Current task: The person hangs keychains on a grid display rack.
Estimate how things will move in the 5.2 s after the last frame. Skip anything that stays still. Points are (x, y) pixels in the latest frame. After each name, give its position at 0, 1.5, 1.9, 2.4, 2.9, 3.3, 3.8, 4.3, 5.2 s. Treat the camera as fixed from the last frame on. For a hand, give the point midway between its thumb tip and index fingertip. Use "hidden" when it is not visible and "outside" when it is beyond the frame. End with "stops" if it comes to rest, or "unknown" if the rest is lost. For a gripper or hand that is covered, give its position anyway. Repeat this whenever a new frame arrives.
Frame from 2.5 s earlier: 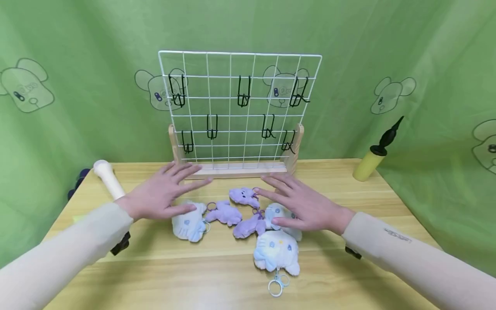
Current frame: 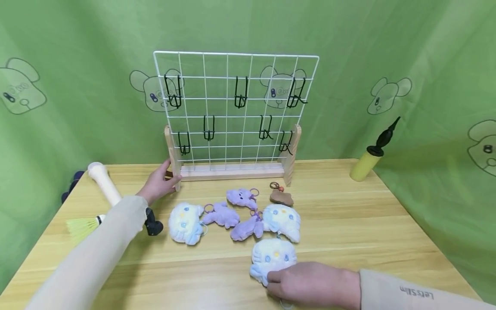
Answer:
white cat plush keychain: (273, 258) (257, 266) (247, 239) (222, 182) (182, 148) (168, 138) (175, 138) (179, 134) (179, 133)
right hand: (289, 293) (272, 227) (265, 198) (244, 142) (202, 107) (189, 98) (191, 103) (195, 103) (232, 143)

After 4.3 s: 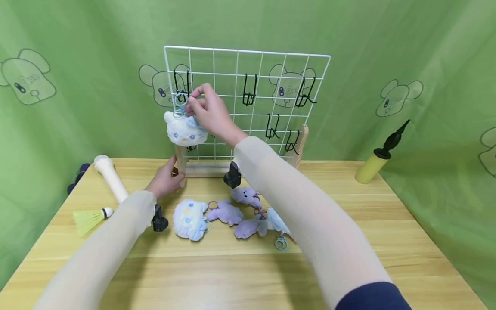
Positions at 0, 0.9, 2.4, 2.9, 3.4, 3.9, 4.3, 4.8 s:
white cat plush keychain: (277, 222) (277, 222) (277, 222) (284, 214) (280, 212) (282, 220) (274, 220) (266, 204)
right hand: (204, 100) (240, 142) (287, 238) (286, 246) (288, 234) (287, 216) (286, 203) (285, 184)

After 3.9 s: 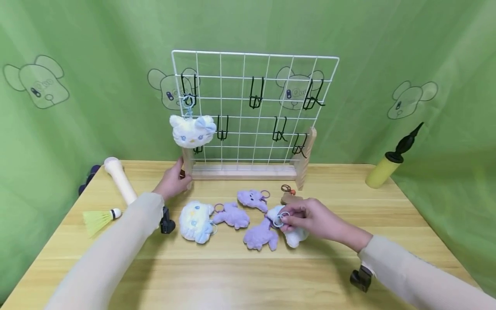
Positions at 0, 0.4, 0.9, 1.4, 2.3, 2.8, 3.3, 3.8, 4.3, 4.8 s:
white cat plush keychain: (288, 226) (280, 225) (272, 208) (269, 196) (261, 154) (252, 137) (252, 133) stops
right hand: (294, 220) (293, 207) (292, 187) (290, 174) (283, 122) (277, 105) (272, 106) (273, 106) (282, 106) (241, 169)

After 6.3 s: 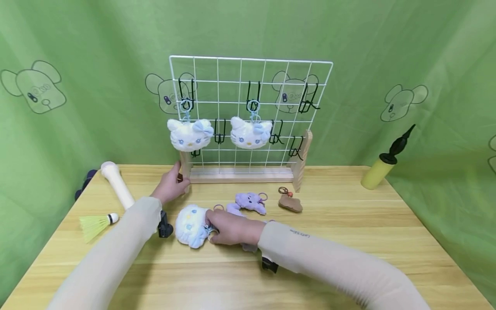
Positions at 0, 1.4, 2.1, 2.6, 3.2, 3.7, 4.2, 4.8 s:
white cat plush keychain: (192, 226) (219, 221) (277, 191) (314, 153) (308, 141) (301, 139) (302, 137) (306, 137)
right hand: (222, 232) (241, 193) (299, 153) (341, 115) (330, 102) (321, 104) (324, 107) (348, 107)

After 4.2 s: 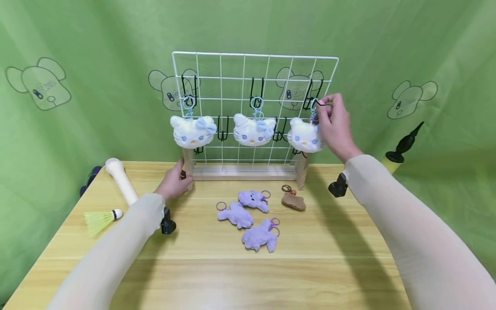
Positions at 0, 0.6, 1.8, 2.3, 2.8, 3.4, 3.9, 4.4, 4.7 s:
purple bunny plush keychain: (259, 236) (259, 236) (259, 236) (257, 235) (258, 235) (259, 235) (264, 236) (262, 215) (250, 195)
right hand: (329, 105) (354, 104) (284, 230) (284, 231) (285, 228) (285, 224) (280, 214) (271, 186) (258, 164)

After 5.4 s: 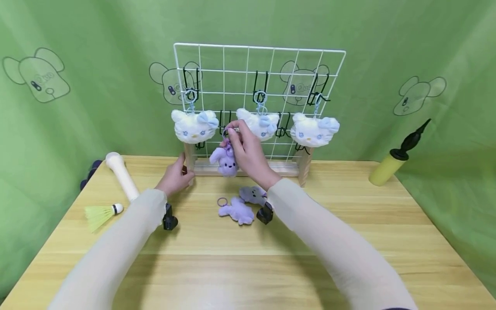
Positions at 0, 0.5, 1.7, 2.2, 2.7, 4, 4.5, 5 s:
purple bunny plush keychain: (226, 162) (223, 163) (225, 151) stops
brown plush keychain: (296, 198) (296, 198) (296, 198) (296, 198) (291, 199) (277, 190) (279, 183) (285, 166)
right hand: (239, 131) (240, 135) (280, 170) (305, 184) (299, 189) (301, 172) (301, 159) (307, 139)

